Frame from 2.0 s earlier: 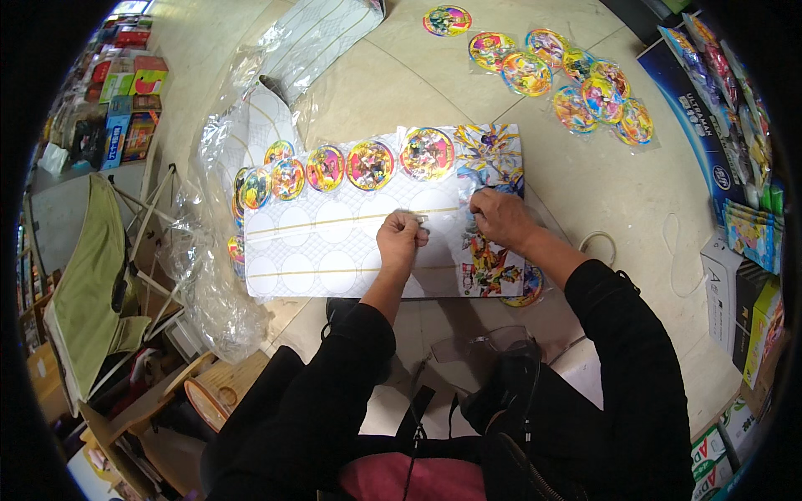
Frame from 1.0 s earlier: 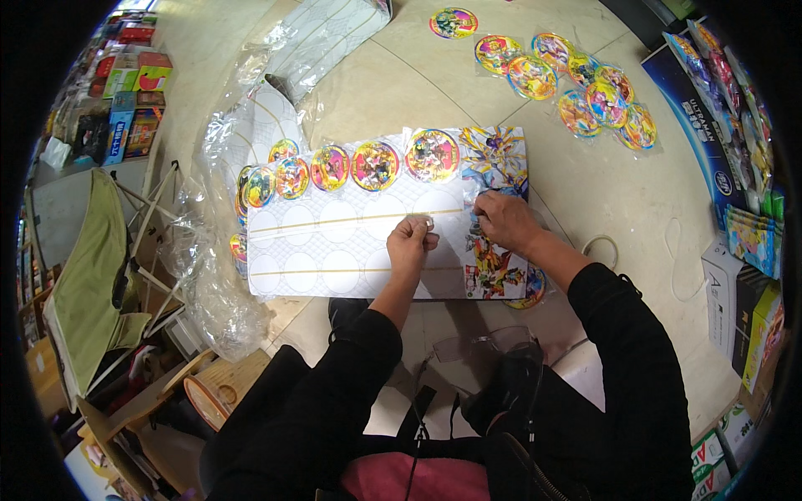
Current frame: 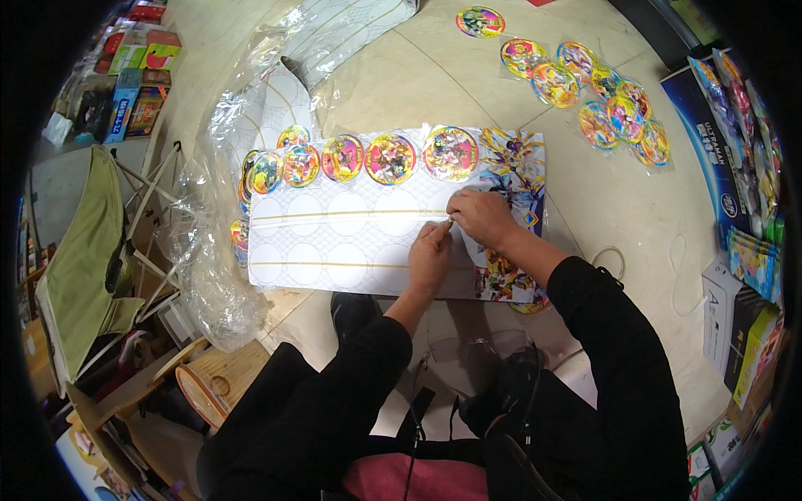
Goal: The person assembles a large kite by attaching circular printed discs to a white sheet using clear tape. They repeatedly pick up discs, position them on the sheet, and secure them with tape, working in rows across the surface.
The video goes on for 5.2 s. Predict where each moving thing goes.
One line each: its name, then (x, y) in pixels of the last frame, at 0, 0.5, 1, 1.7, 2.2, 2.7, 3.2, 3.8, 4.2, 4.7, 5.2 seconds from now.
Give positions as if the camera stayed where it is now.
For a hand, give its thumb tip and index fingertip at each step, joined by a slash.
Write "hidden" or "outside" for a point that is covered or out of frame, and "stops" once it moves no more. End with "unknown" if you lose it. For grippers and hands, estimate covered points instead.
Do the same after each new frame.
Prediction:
left hand: (445, 237)/(451, 221) (449, 250)/(459, 232) (394, 230)/(403, 225) (462, 225)/(463, 225) (460, 224)/(463, 223) (461, 223)/(462, 224) (460, 223)/(458, 227) (458, 223)/(458, 226) (457, 225)/(457, 228) (457, 226)/(455, 228) (452, 219)/(454, 225)
right hand: (453, 212)/(454, 211) (457, 215)/(459, 213) (477, 215)/(476, 210) (477, 228)/(478, 227) (474, 229)/(478, 228) (468, 228)/(473, 228) (465, 226)/(468, 225) (465, 227)/(463, 229) (462, 230)/(465, 230) (463, 231)/(463, 232) (463, 226)/(464, 218)

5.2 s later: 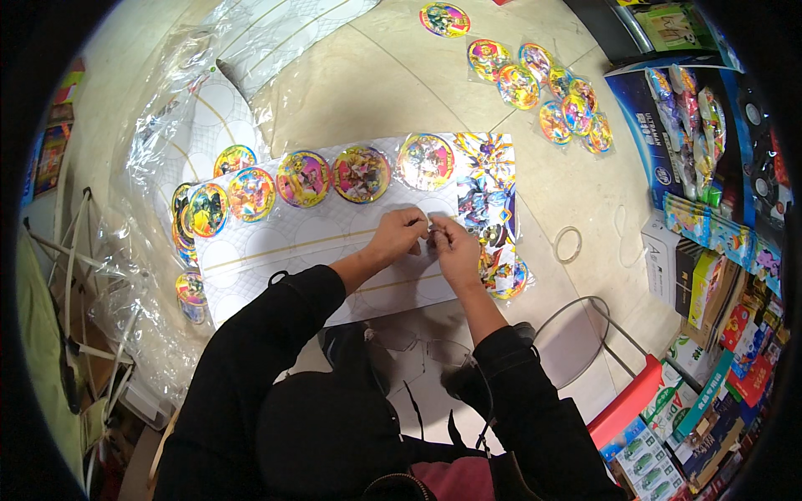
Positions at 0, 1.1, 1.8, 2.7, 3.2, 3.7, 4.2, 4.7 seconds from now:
right hand: (434, 231)/(433, 222) (442, 232)/(446, 227) (504, 230)/(500, 236) (448, 229)/(451, 222) (438, 230)/(443, 219) stops

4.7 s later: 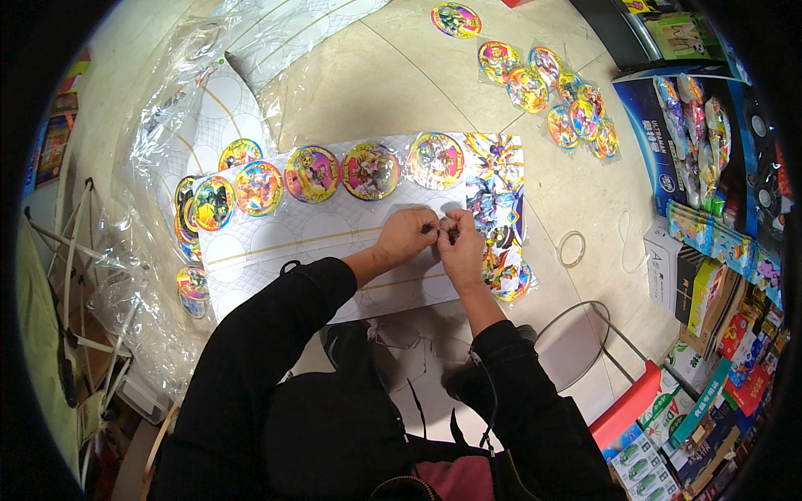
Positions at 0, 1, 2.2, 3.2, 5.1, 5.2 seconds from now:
left hand: (436, 233)/(433, 229) (416, 253)/(435, 234) (416, 252)/(437, 229) (414, 249)/(436, 227) (403, 235)/(407, 232) (403, 235)/(407, 232)
right hand: (441, 230)/(449, 215) (441, 260)/(441, 243) (444, 250)/(451, 225) (455, 251)/(456, 226) (438, 255)/(429, 227) (438, 256)/(429, 227)

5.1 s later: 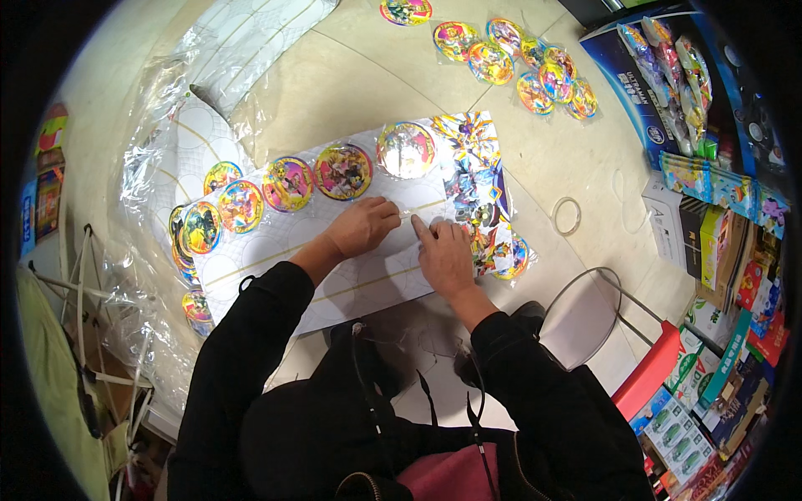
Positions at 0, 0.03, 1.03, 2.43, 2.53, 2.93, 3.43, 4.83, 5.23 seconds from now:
white printed display sheet: (353, 228) (353, 228) (353, 228) (353, 228) (353, 228) (353, 228) (353, 228) (358, 218) (328, 211)
white tape backing strip: (313, 252) (313, 252) (316, 239) (216, 268) (195, 287) (157, 314) (161, 332) hidden hidden
left hand: (390, 228)/(393, 224) (390, 228)/(393, 225) (306, 249)/(311, 244) (153, 304)/(151, 300) (127, 330)/(126, 327) (92, 379)/(92, 377) (98, 414)/(94, 404) (213, 280)/(212, 270) (197, 291)/(197, 281)
right hand: (429, 243)/(415, 217) (428, 244)/(414, 216) (420, 250)/(437, 203) (388, 261)/(375, 242) (385, 261)/(371, 242) (388, 259)/(375, 241) (389, 261)/(376, 244) (635, 210)/(645, 201) (528, 242)/(539, 224)

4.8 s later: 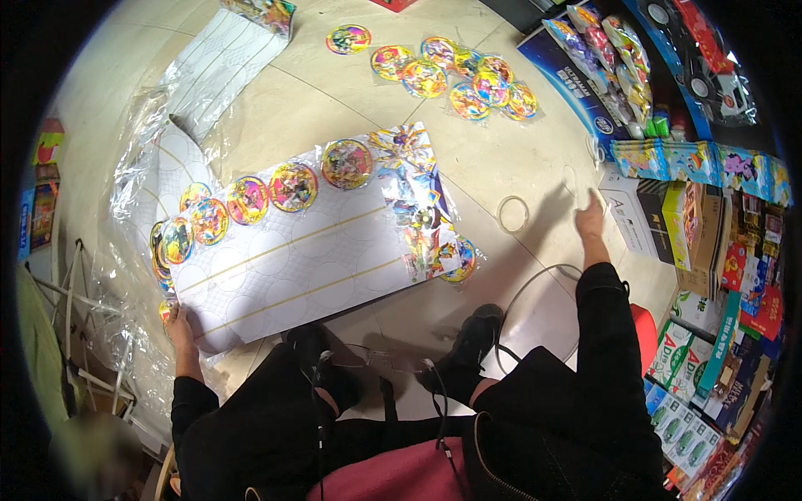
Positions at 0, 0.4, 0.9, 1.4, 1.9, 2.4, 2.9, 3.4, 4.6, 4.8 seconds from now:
white printed display sheet: (311, 244) (283, 239) (295, 228) (296, 216) (293, 222) stops
dark blue printed disc: (460, 259) (460, 259) (437, 275) (416, 296) (432, 292) stops
pink, yellow and blue printed disc: (490, 88) (490, 88) (490, 88) (490, 88) (490, 88) (467, 86) (370, 182) (348, 199) (339, 191) (337, 190)
left hand: (180, 306)/(179, 297) (166, 316)/(166, 306) (178, 312)/(176, 307) (159, 285)/(152, 276) (266, 262)/(275, 235) (386, 320)/(404, 284) (339, 207)/(337, 198) (329, 205)/(322, 201) (359, 179)/(358, 162) (374, 189)/(366, 160)
right hand: (577, 199)/(588, 189) (465, 244)/(474, 226) (461, 261)/(473, 250) (429, 281)/(421, 273) (447, 127)/(451, 120) (469, 101)/(481, 73) (389, 200)/(389, 198) (375, 211)/(373, 220) (356, 206)/(347, 195) (376, 195)/(367, 193)

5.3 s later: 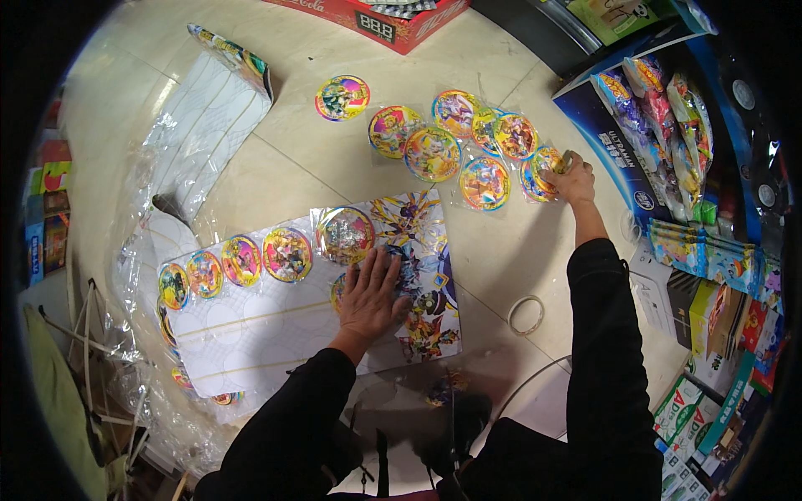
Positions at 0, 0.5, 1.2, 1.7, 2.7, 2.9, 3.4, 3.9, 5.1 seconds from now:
yellow printed disc: (544, 175) (553, 208) (304, 311) (304, 302) (300, 309) stops
blue and yellow printed disc: hidden (530, 220) (530, 220) (530, 220) (530, 237) (495, 239) (284, 298) (279, 300) (270, 310)
red and yellow printed disc: (515, 135) (515, 135) (515, 135) (515, 135) (515, 135) (515, 135) (515, 135) (515, 135) (512, 169)
left hand: (406, 297)/(395, 257) (412, 292)/(403, 250) (294, 317)/(273, 292) (324, 313)/(316, 288) (315, 320)/(316, 288) (304, 373)/(302, 337) (269, 332)/(253, 304) (282, 325)/(275, 296) (191, 350)/(168, 339)
right hand: (542, 175)/(573, 155) (555, 207)/(570, 208) (314, 283)/(311, 272) (354, 253)/(348, 244) (540, 235)/(549, 225) (523, 237)/(518, 228) (299, 302)/(301, 299) (290, 314)/(300, 309) (504, 172)/(532, 148)

